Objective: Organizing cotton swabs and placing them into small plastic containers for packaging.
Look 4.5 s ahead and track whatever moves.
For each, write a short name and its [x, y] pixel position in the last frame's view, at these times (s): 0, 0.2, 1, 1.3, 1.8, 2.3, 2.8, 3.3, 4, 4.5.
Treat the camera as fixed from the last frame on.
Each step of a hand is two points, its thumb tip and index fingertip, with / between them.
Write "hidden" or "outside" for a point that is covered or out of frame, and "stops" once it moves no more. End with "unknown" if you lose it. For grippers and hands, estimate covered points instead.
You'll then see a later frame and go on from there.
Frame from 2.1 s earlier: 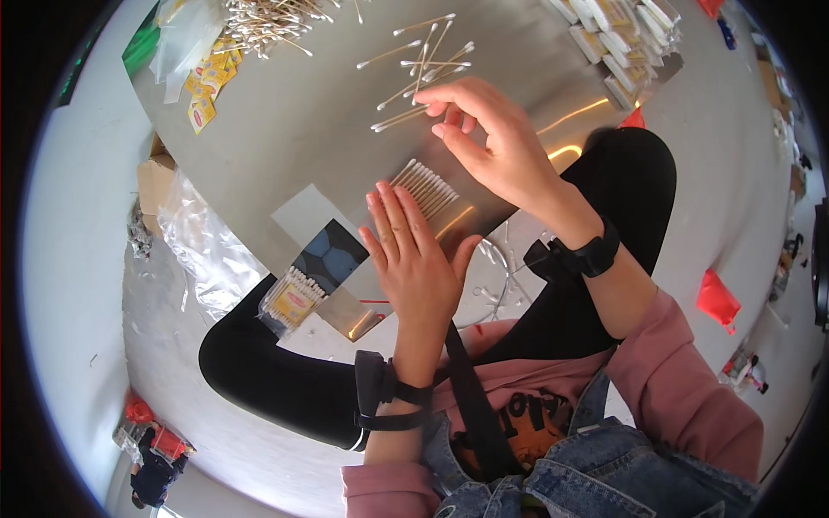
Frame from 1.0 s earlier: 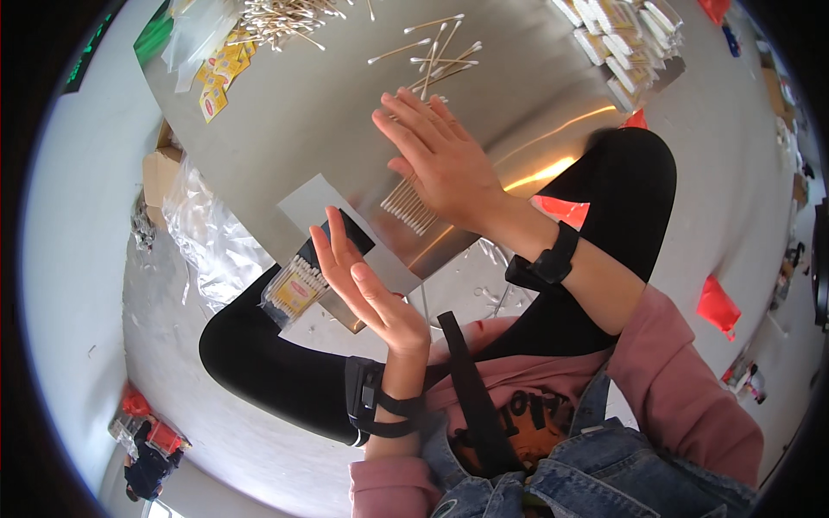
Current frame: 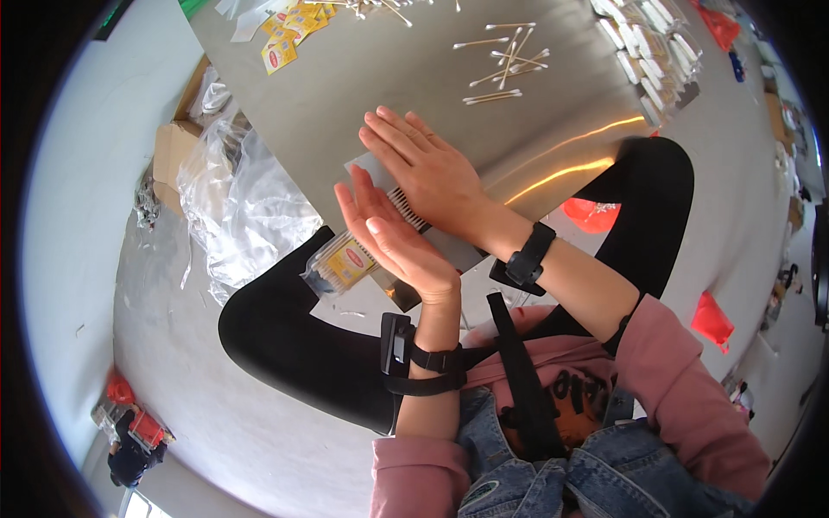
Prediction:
row of cotton swabs: [412, 203] [413, 203] [425, 192] [422, 193] [423, 194] [426, 192] [433, 183] [420, 185] stops
left hand: [360, 219]/[338, 185] [341, 280]/[346, 238] [483, 229]/[493, 255] [504, 235]/[495, 239] [499, 239]/[481, 226] [493, 236]/[476, 225] [477, 234]/[463, 218] [453, 228]/[442, 212] [426, 233]/[417, 219] [346, 229]/[332, 194]
right hand: [389, 170]/[369, 131] [402, 162]/[371, 127] [417, 144]/[378, 118] [430, 133]/[417, 114] [445, 190]/[446, 189] [444, 188]/[443, 186] [673, 144]/[681, 143] [570, 107]/[568, 98] [479, 222]/[475, 215] [443, 168]/[437, 139]

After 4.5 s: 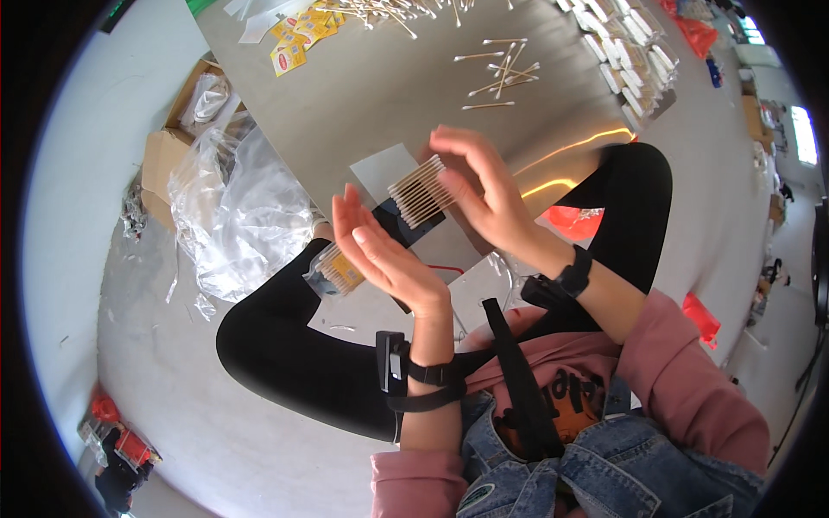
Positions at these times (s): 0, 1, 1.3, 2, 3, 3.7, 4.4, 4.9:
row of cotton swabs: [422, 192] [441, 186] [438, 198] [439, 197] [417, 207] [400, 220] [384, 232] [380, 233]
clear swab packet with yellow label: [335, 271] [335, 271] [335, 271] [335, 271] [335, 271] [362, 244] stops
left hand: [353, 229]/[336, 198] [441, 204]/[392, 172] [490, 215]/[423, 173] [428, 212]/[395, 168] [390, 208]/[355, 177] [314, 219]/[329, 243] [320, 216]/[340, 237] [320, 216]/[342, 236]
right hand: [444, 173]/[439, 145] [447, 144]/[437, 104] [490, 144]/[481, 109] [460, 153]/[452, 119] [397, 175]/[378, 133] unknown

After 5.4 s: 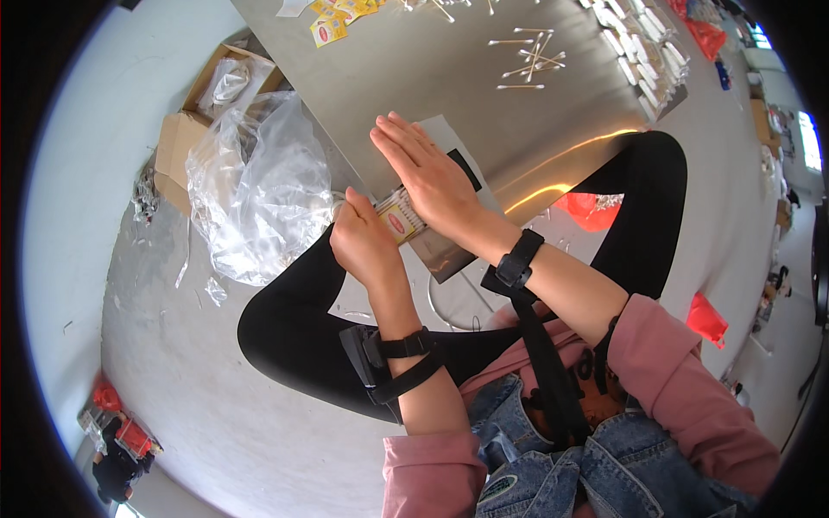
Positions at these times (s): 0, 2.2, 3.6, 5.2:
clear swab packet with yellow label: [394, 220] [421, 198] stops
bunch of cotton swabs: [534, 58] [539, 59] [522, 85] [542, 81]
left hand: [352, 188]/[366, 211] [509, 83]/[512, 67] [491, 99]/[480, 79] [477, 3]/outside
right hand: [398, 168]/[378, 131] [536, 69]/[538, 66] [517, 101]/[515, 85] [545, 54]/[545, 35]

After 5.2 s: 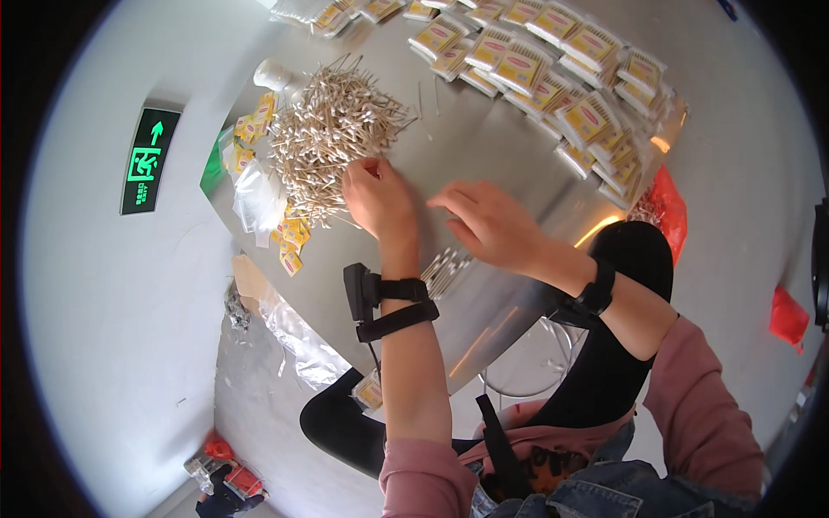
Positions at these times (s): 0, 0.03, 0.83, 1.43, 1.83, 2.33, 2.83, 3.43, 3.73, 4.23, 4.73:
bunch of cotton swabs: [446, 271] [446, 271] [446, 271] [440, 275] [444, 271] [462, 288] [451, 299] [448, 301] [448, 304] [450, 292] [443, 292]
single cotton swab: hidden hidden [394, 209] [426, 197] stops
pair of cotton swabs: hidden hidden [406, 243] [434, 218] [430, 227] [440, 216] stops
left hand: [392, 162]/[375, 167] [389, 164]/[375, 169] [417, 272]/[406, 259] [414, 278]/[415, 274] [466, 274]/[419, 251] [504, 295]/[437, 271] [399, 340]/[373, 314] [401, 338]/[382, 301] [397, 332]/[386, 295] [437, 310]/[430, 310] [437, 317]/[429, 317]
right hand: [449, 222]/[437, 206] [449, 220]/[438, 204] [446, 239]/[407, 236] [451, 213]/[447, 213] [453, 224]/[450, 222] [489, 221]/[476, 218] [475, 232]/[461, 218] [459, 268]/[441, 244] [449, 274]/[434, 251] [490, 303]/[496, 286] [455, 297]/[465, 294]

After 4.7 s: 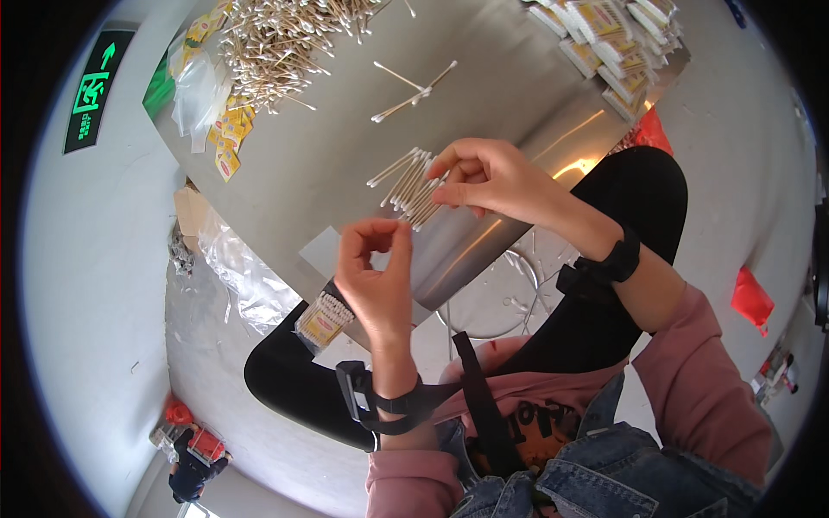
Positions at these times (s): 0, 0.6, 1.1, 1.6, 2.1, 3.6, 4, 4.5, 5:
bunch of cotton swabs: [414, 185] [435, 204] [434, 218] [435, 218] [442, 214] [426, 209] [421, 208] stops
single cotton swab: [434, 185] [479, 135] [463, 129] [453, 142] [453, 150] hidden hidden hidden hidden
left hand: [403, 223]/[394, 223] [483, 229]/[419, 185] [408, 217]/[399, 220] [407, 212]/[398, 210] [423, 205]/[397, 186] [427, 267]/[364, 226] [370, 250]/[338, 212] [407, 258]/[388, 242] [446, 250]/[440, 250]
right hand: [432, 191]/[443, 191] [469, 117]/[464, 147] [455, 132]/[447, 150] [442, 153]/[440, 159] [469, 119]/[466, 124] [467, 134]/[439, 119] [453, 161]/[419, 143] [503, 106]/[489, 91] [492, 117]/[479, 99]

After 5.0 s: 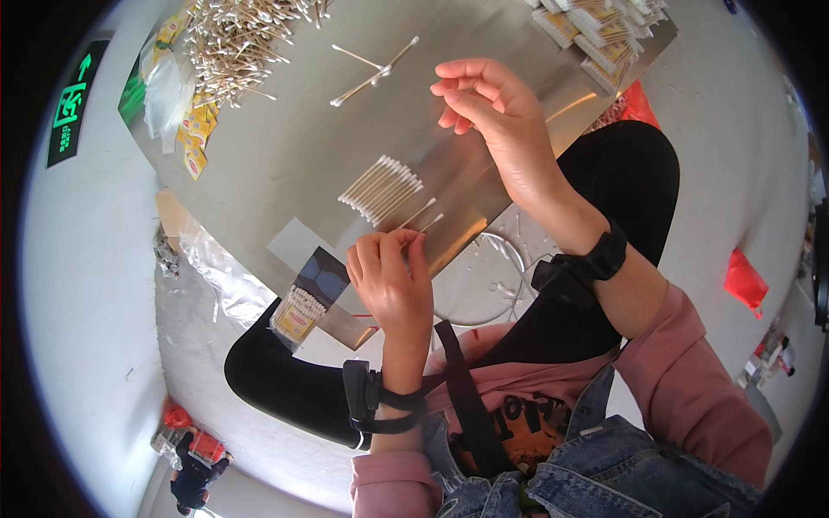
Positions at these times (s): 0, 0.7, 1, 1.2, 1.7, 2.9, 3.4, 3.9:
left hand: [416, 237]/[409, 236] [631, 221]/[629, 157] [414, 242]/[354, 220] [403, 211]/[327, 188] [445, 206]/[365, 170] [447, 203]/[366, 169] unknown
right hand: [453, 90]/[440, 73] [489, 65]/[480, 46] [502, 59]/[492, 41] [461, 79]/[449, 60] [442, 160]/[436, 175] [434, 157]/[423, 168] [431, 150]/[416, 157] [425, 146]/[410, 154]

